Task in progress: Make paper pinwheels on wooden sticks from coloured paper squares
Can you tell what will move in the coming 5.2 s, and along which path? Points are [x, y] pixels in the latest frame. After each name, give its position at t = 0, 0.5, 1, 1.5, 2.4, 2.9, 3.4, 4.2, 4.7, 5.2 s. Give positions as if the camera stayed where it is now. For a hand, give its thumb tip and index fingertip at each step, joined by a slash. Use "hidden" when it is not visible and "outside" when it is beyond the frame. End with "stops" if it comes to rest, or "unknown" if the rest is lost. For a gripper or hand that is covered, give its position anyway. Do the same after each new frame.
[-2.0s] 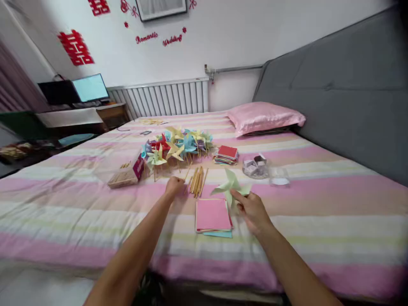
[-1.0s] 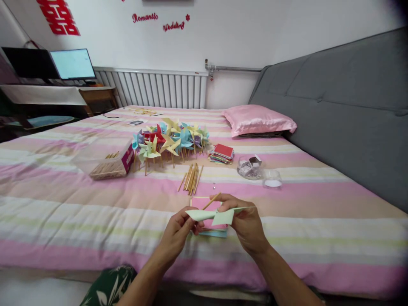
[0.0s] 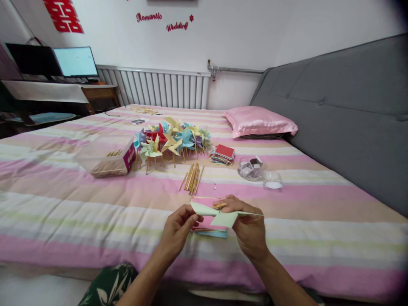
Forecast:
light green paper pinwheel: [219, 214] [220, 214] [223, 217] [224, 220] [228, 219] [223, 203] [210, 211] [222, 233] [224, 231] [223, 228]
wooden stick: [215, 207] [216, 208] [216, 211] [217, 212] [219, 211] [204, 215] [205, 220] [207, 229] stops
left hand: [200, 216]/[201, 215] [199, 216]/[199, 220] [194, 216]/[197, 217] [193, 218]/[197, 214] [191, 220]/[197, 216] [199, 224]/[205, 217] [200, 222]/[208, 215] [199, 240]/[206, 224] stops
right hand: [223, 216]/[223, 213] [224, 215]/[224, 213] [225, 217]/[226, 218] [229, 219]/[227, 220] [227, 217]/[231, 219] [224, 205]/[224, 209] [212, 212]/[212, 217] [221, 233]/[220, 232] [219, 232]/[221, 231] [221, 230]/[216, 220]

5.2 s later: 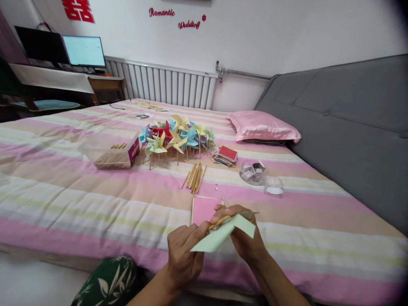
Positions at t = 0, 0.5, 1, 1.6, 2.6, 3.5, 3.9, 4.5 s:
light green paper pinwheel: [229, 227] [228, 223] [225, 220] [224, 217] [220, 204] [214, 183] [216, 185] [212, 180]
wooden stick: [214, 226] [212, 223] [213, 223] [213, 222] hidden [204, 204] [206, 205] [200, 203]
left hand: [202, 237]/[212, 221] [201, 236]/[211, 219] [201, 237]/[211, 220] [203, 236]/[212, 221] [207, 224]/[215, 220] [204, 214]/[207, 215] [205, 215]/[208, 216] [201, 216]/[200, 212]
right hand: [230, 228]/[223, 218] [227, 226]/[223, 213] [224, 222]/[219, 216] [222, 218]/[219, 215] [221, 206]/[219, 201] [224, 201]/[222, 205] [232, 195]/[232, 199] [235, 196]/[234, 195]

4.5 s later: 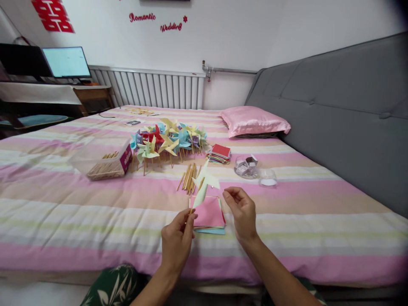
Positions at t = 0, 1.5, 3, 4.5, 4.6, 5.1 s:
light green paper pinwheel: [204, 180] [212, 184] [225, 191] [173, 178] [162, 177] [156, 163]
wooden stick: [194, 204] [205, 211] [218, 215] [169, 204] [161, 201] [157, 185]
left hand: [195, 216]/[195, 212] [207, 218]/[209, 221] [216, 228]/[217, 229] [178, 211]/[181, 210] [172, 209]/[175, 207] [165, 193]/[166, 191]
right hand: [226, 193]/[226, 192] [217, 199]/[217, 197] [223, 194]/[224, 192] [229, 191]/[232, 188] stops

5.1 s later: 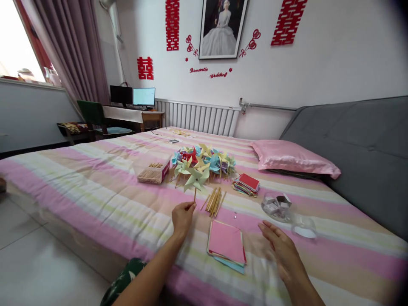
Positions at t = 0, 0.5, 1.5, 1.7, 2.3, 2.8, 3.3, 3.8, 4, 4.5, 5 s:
light green paper pinwheel: [196, 178] [203, 167] [203, 165] [203, 165] [202, 166] [205, 166] stops
wooden stick: [194, 196] [202, 180] [201, 177] [202, 176] [200, 178] [204, 179] stops
left hand: [195, 205]/[195, 204] [203, 185]/[202, 185] [201, 183]/[198, 181] [202, 183]/[199, 182] [200, 184]/[197, 184] [199, 188]/[196, 189] [210, 216]/[209, 220] [224, 243]/[219, 227] [227, 254]/[224, 232] [223, 250]/[223, 234] [222, 249]/[226, 233]
right hand: [259, 224]/[262, 222] [258, 223]/[259, 221] [252, 222]/[253, 221] [251, 222]/[253, 221] [250, 222]/[251, 221] [250, 224]/[252, 223] [244, 240]/[248, 231] [241, 256]/[242, 229] [239, 259]/[235, 233] [238, 257]/[233, 236] [255, 259]/[236, 235]

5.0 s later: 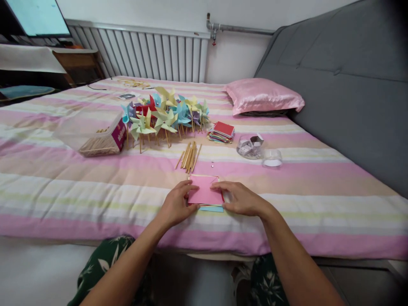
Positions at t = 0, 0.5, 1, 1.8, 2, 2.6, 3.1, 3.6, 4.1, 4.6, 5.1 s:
pink paper square: [205, 190] [205, 190] [205, 190] [202, 176] [195, 182] [194, 194] [196, 188] [196, 189] [196, 189] [192, 190] [188, 189]
left hand: [198, 204]/[200, 189] [197, 205]/[200, 189] [199, 203]/[199, 188] [192, 181]/[193, 181] [187, 178]/[191, 184] [190, 182]/[194, 188] [184, 178]/[189, 184] [187, 181]/[191, 183] [189, 184]/[192, 185] [189, 184]/[193, 180] [184, 181]/[188, 177]
right hand: [229, 203]/[210, 188] [224, 200]/[211, 192] [216, 187]/[211, 189] [216, 178]/[215, 181] [207, 186]/[206, 186] [206, 188]/[203, 184] [208, 185]/[208, 182] [208, 185]/[207, 183] [208, 185]/[206, 183] [207, 183]/[204, 180] [210, 190]/[200, 185]

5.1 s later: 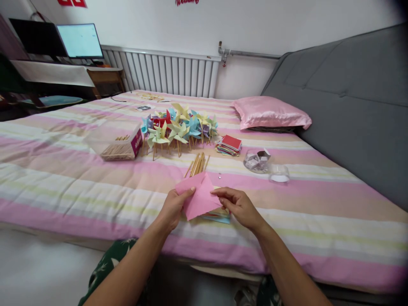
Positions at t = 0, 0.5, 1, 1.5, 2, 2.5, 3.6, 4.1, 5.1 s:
pink paper square: [200, 196] [203, 211] [202, 212] [204, 210] [206, 209] [207, 203] [214, 206] [211, 207] [198, 193]
left hand: [196, 188]/[199, 185] [205, 203]/[208, 203] [206, 203]/[209, 204] [206, 203]/[209, 206] [209, 208]/[211, 205] [209, 201]/[205, 208] [210, 198]/[213, 203] [212, 203]/[213, 203] [197, 191]/[197, 191]
right hand: [219, 199]/[211, 194] [218, 220]/[212, 220] [211, 216]/[212, 221] [211, 212]/[215, 217] [212, 210]/[216, 216] [212, 204]/[213, 190] [217, 201]/[218, 185] [214, 203]/[215, 185] [217, 199]/[214, 191]

